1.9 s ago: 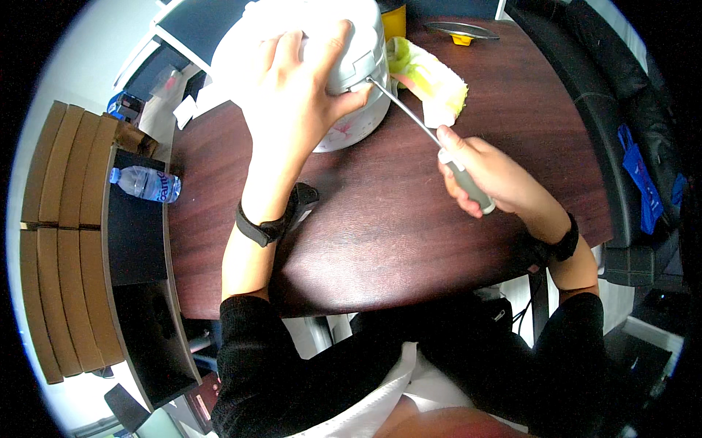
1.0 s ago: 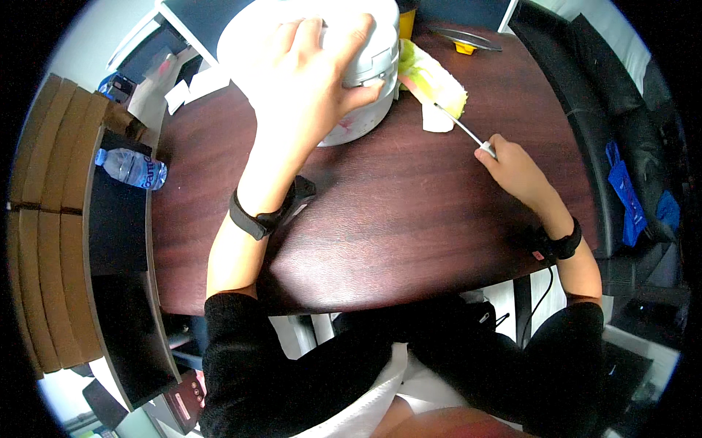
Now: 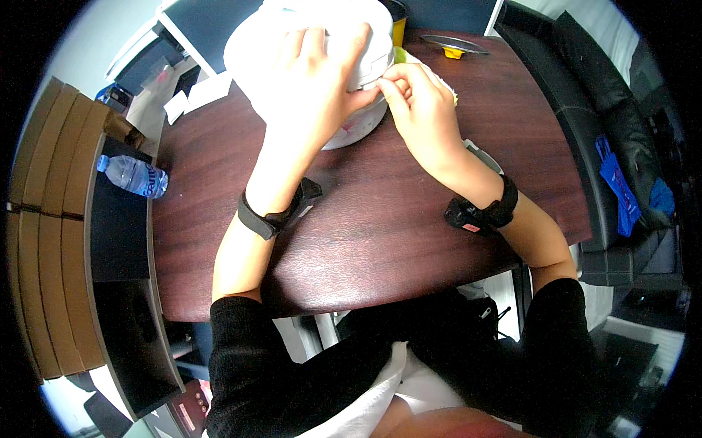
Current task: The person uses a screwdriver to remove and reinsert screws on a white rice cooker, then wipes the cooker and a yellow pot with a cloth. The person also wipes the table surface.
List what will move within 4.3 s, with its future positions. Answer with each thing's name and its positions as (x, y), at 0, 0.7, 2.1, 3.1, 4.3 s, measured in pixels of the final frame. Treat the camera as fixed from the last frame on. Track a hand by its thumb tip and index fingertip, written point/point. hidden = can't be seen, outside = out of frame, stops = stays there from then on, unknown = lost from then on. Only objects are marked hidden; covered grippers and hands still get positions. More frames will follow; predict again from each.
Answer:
right hand: (379, 83)/(390, 78) (379, 83)/(391, 85) (377, 85)/(391, 83) (375, 86)/(391, 87) (421, 85)/(437, 90)

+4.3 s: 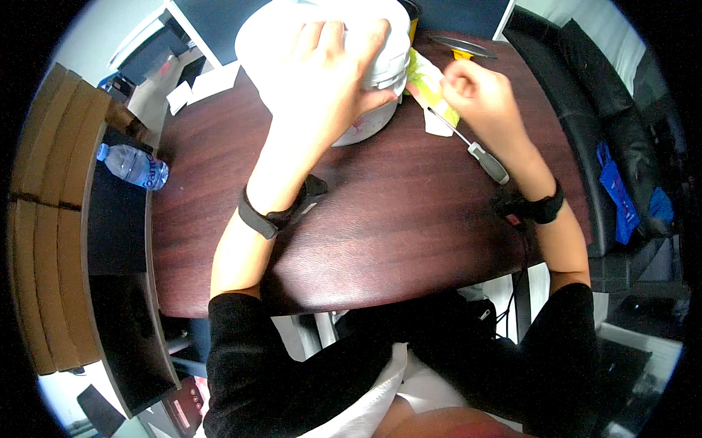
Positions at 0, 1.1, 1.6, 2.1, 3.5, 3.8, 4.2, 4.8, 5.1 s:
white plastic rice cooker handle piece: (391, 83) (392, 86) (400, 89) (398, 85) (402, 93) (401, 94) (401, 94) (423, 86) (415, 91)
left hand: (376, 84)/(387, 25) (364, 66)/(370, 25) (371, 69)/(376, 23) (373, 69)/(376, 25) (370, 66)/(379, 24) (372, 67)/(381, 25) (373, 67)/(380, 26) stops
right hand: (436, 86)/(451, 91) (358, 100)/(411, 48) (369, 106)/(412, 61) (361, 105)/(407, 62) (370, 106)/(409, 63) (370, 104)/(410, 62) (371, 109)/(412, 61) (383, 112)/(431, 61) (377, 116)/(428, 71)

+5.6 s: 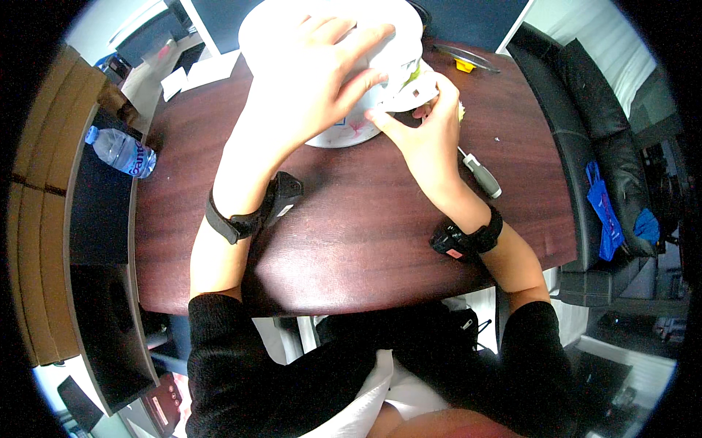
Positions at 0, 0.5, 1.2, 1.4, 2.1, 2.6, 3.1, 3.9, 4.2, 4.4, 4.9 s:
small metal screw: (497, 139) (497, 139) (497, 139) (497, 139) (497, 139) (497, 139) (497, 139) (497, 139) (497, 139) (497, 139) (477, 125)
left hand: (381, 72)/(390, 27) (381, 72)/(391, 27) (377, 89)/(390, 26) unknown
right hand: (365, 117)/(425, 77) (361, 104)/(415, 69) (363, 108)/(414, 68) (362, 106)/(415, 67) (365, 104)/(413, 70) (366, 104)/(410, 68) (403, 84)/(397, 21) (405, 84)/(391, 25) (416, 72)/(399, 22) (471, 95)/(471, 77) (491, 133)/(503, 141)

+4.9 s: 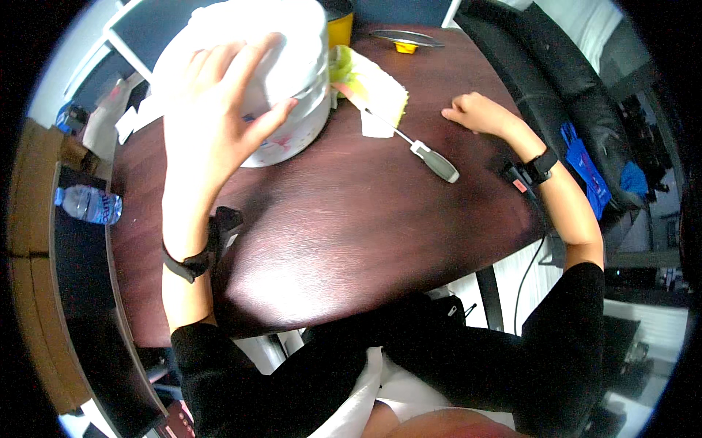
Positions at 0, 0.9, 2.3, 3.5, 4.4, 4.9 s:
small metal screw: (413, 108) (310, 92) stops
right hand: (444, 112)/(459, 118) (311, 99)/(319, 97) (311, 96)/(322, 93) (306, 98)/(318, 108) (307, 102)/(318, 113) (304, 100)/(317, 102)

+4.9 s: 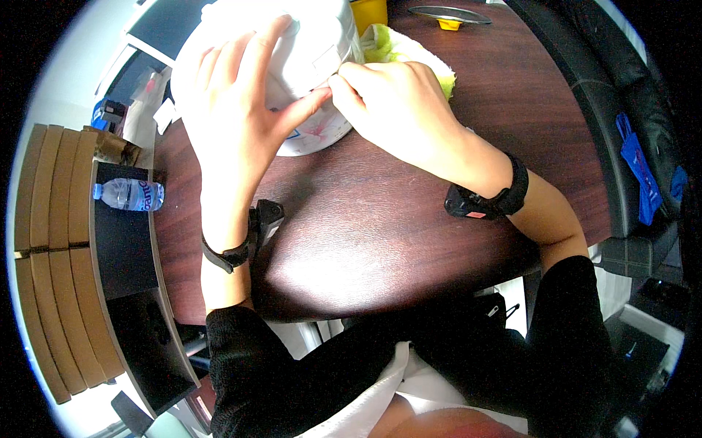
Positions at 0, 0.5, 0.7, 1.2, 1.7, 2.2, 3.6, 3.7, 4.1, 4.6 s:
screwdriver with grey and white handle: hidden hidden hidden (467, 131) (467, 131) (467, 131) (473, 130) (469, 122) (467, 102) (467, 95)
right hand: (333, 89)/(349, 89) (333, 89)/(348, 88) (336, 89)/(352, 90) (335, 91)/(349, 92) (336, 86)/(345, 90) (337, 87)/(354, 80) (483, 150)/(486, 128) (480, 143)/(484, 120) (475, 120)/(485, 100) (470, 116)/(483, 93)

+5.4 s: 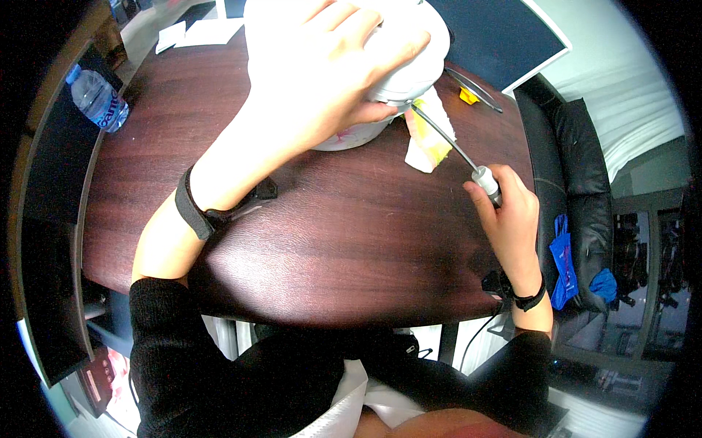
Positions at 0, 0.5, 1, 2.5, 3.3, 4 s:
screwdriver with grey and white handle: (478, 171) (455, 186) (440, 197) (442, 183) (417, 199) (436, 176)
right hand: (464, 186)/(487, 175) (437, 198)/(453, 200) (443, 195)/(430, 213) (439, 169)/(436, 204) (424, 166)/(414, 221) (435, 158)/(436, 195)

